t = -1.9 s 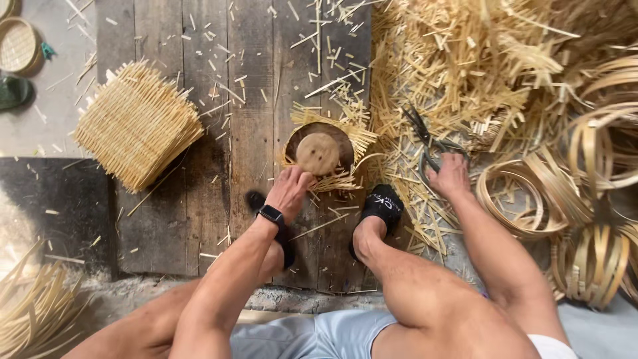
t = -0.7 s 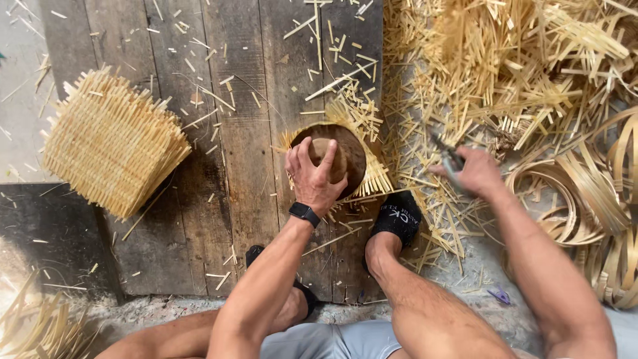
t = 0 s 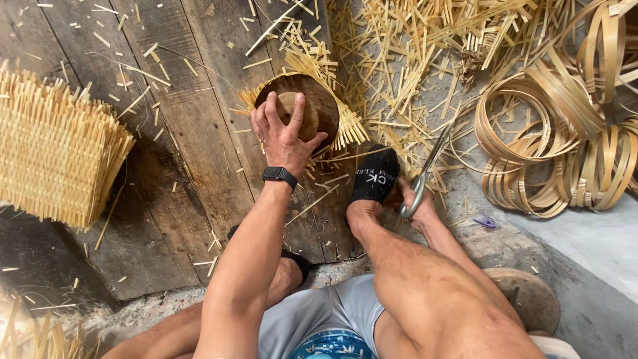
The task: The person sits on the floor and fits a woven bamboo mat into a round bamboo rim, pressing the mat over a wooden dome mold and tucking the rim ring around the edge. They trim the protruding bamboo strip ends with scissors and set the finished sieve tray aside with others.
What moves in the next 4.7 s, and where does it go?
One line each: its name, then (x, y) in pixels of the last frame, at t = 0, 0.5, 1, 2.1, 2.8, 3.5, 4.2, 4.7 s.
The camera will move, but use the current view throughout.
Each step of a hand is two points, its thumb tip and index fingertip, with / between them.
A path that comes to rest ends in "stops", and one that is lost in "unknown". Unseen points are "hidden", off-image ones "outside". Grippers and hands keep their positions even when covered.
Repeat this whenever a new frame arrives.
large metal scissors: (425, 175) (414, 143) (365, 101) (357, 96) (355, 108) (339, 114) (353, 108) (354, 110)
round wooden dome mold: (297, 113) (296, 110) (305, 112) (297, 124) (295, 132) (299, 140) stops
round woven bamboo tray: (300, 114) (299, 111) (307, 114) (294, 128) (294, 135) (297, 138) stops
left hand: (322, 138)/(303, 94) (323, 133)/(302, 92) (327, 133)/(316, 97) (316, 137)/(274, 106) (316, 149)/(289, 111) (325, 156)/(296, 114) (318, 169)/(303, 116) (325, 158)/(289, 114)
right hand: (399, 182)/(400, 188) (396, 154)/(406, 163) (380, 112)/(398, 106) (364, 111)/(391, 93) (359, 112)/(381, 107) (360, 118)/(378, 115) (371, 110)/(391, 108) (361, 111)/(382, 111)

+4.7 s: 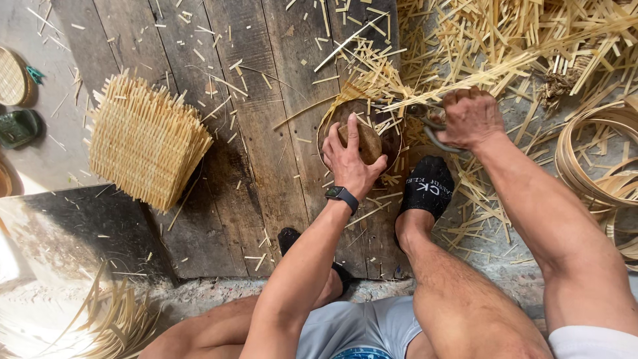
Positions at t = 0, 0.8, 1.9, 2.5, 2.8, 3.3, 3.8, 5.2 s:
large metal scissors: (423, 113) (416, 110) (502, 68) stops
round wooden dome mold: (361, 139) (358, 141) (366, 153) (369, 151) (366, 151) (366, 132) (357, 136) (385, 128)
round woven bamboo tray: (361, 138) (358, 141) (367, 149) (369, 149) (366, 149) (368, 131) (354, 135) outside
left hand: (385, 161)/(353, 113) (373, 171)/(370, 121) (360, 97)/(352, 106) (351, 94)/(346, 89) (333, 141)/(328, 137) (337, 147)/(348, 146) (333, 151)/(333, 141) (339, 101)/(346, 113)
right hand: (431, 114)/(456, 115) (437, 114)/(458, 109) (398, 130)/(403, 120) (407, 126)/(408, 124) (405, 143)/(409, 140) (401, 153)/(397, 150) (395, 145)/(419, 115) (426, 121)/(392, 124)

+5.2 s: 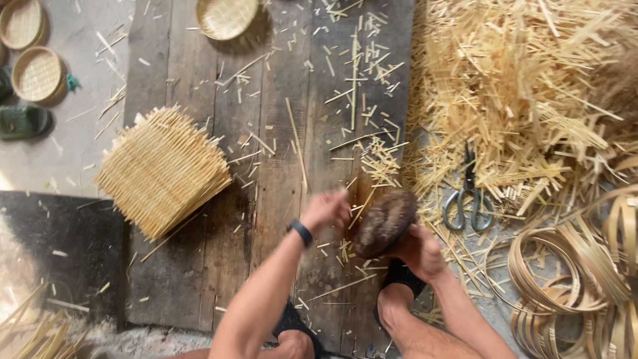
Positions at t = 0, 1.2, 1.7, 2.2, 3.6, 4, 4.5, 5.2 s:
round wooden dome mold: (384, 223) (331, 215) (331, 215) (331, 215) hidden hidden hidden hidden
square woven bamboo mat: (162, 172) (180, 177) hidden hidden (338, 206) (335, 201) (173, 195) (168, 209)
left hand: (343, 193)/(345, 203) (202, 209)/(179, 185) unknown
right hand: (415, 225)/(386, 221) (368, 235)/(365, 237) (365, 239)/(363, 242) (364, 242)/(363, 243) (381, 211)/(384, 210) (388, 206)/(391, 207) (375, 210)/(384, 200) (383, 216)/(397, 206)

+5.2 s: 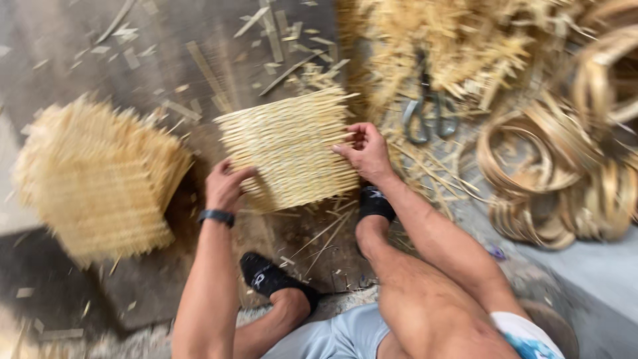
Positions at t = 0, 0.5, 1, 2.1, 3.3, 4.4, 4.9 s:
bamboo rim ring: hidden hidden (584, 164) outside (388, 305) (308, 190) (292, 141)
left hand: (253, 170)/(235, 159) (210, 179)/(183, 170) (193, 174)/(169, 165) (243, 173)/(232, 162) (292, 189)/(321, 223) (215, 159)/(235, 170) (227, 135)/(235, 142)
right hand: (341, 144)/(354, 129) (593, 129)/(626, 117) (544, 205)/(555, 197) (611, 179)/(610, 171) (335, 241)/(337, 239) (366, 125)/(359, 143) (335, 117)/(334, 117)

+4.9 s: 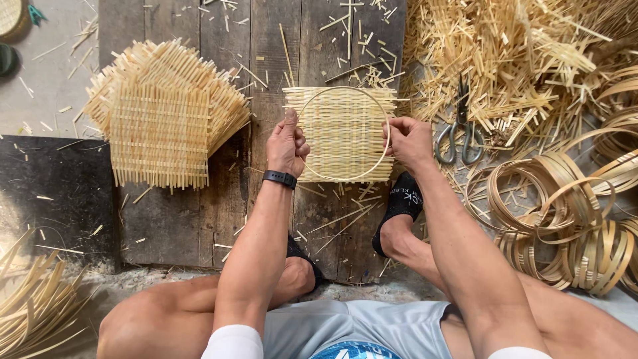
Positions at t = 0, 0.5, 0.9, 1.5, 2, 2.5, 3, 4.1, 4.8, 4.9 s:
large metal scissors: (461, 122) (461, 122) (461, 122) (461, 122) (461, 122) (461, 122) (461, 122) (455, 124) (451, 165) (448, 169)
round wooden dome mold: hidden hidden hidden hidden hidden hidden hidden (338, 147) (354, 153) (355, 151)
square woven bamboo mat: (341, 134) (341, 134) (341, 134) (341, 134) (341, 134) (349, 132) (342, 138) (345, 143) (360, 151) (360, 149)
bamboo rim ring: (343, 134) (340, 140) (335, 138) (338, 141) (339, 141) (348, 141) (343, 143) (338, 147) (354, 154) (354, 152)
left hand: (292, 112)/(294, 121) (301, 135)/(299, 128) (298, 135)/(295, 129) (302, 137)/(299, 132) (310, 126)/(306, 118) (339, 102)/(341, 100) (339, 100)/(338, 106) (355, 176)/(332, 149) (362, 180)/(369, 133) (369, 180)/(355, 134)
right hand: (386, 123)/(385, 123) (375, 136)/(376, 125) (372, 130)/(372, 124) (374, 130)/(375, 126) (371, 130)/(377, 120) (335, 175)/(328, 146) (346, 104)/(344, 109) (441, 156)/(464, 146) (434, 178)/(437, 187) (435, 180)/(439, 191)

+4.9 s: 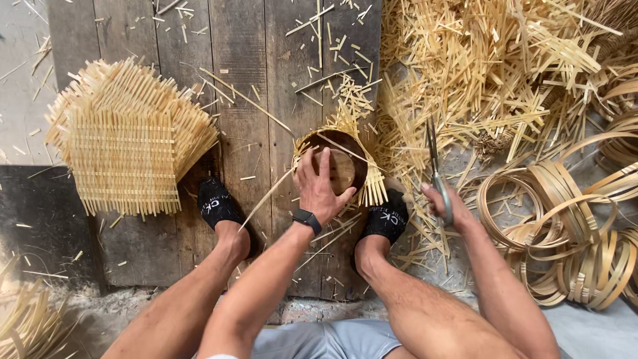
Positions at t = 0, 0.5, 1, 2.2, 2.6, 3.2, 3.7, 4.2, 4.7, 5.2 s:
large metal scissors: (437, 176) (458, 125) (395, 168) (389, 151) (390, 152) (393, 155) (392, 158) (392, 156) (388, 153) (386, 156)
left hand: (350, 193)/(331, 147) (357, 189)/(323, 149) (361, 183)/(333, 141) (356, 185)/(334, 140) (356, 186)/(346, 144) (342, 198)/(355, 159) (349, 197)/(349, 153) (342, 199)/(350, 153) (354, 193)/(334, 147) (338, 203)/(352, 158)
right hand: (423, 188)/(429, 198) (442, 153)/(452, 160) (402, 185)/(426, 175) (400, 161)/(420, 161) (399, 165)/(419, 158) (409, 157)/(419, 160) (406, 163)/(421, 167) (404, 163)/(422, 159) (402, 162)/(417, 156) (400, 164)/(416, 157)

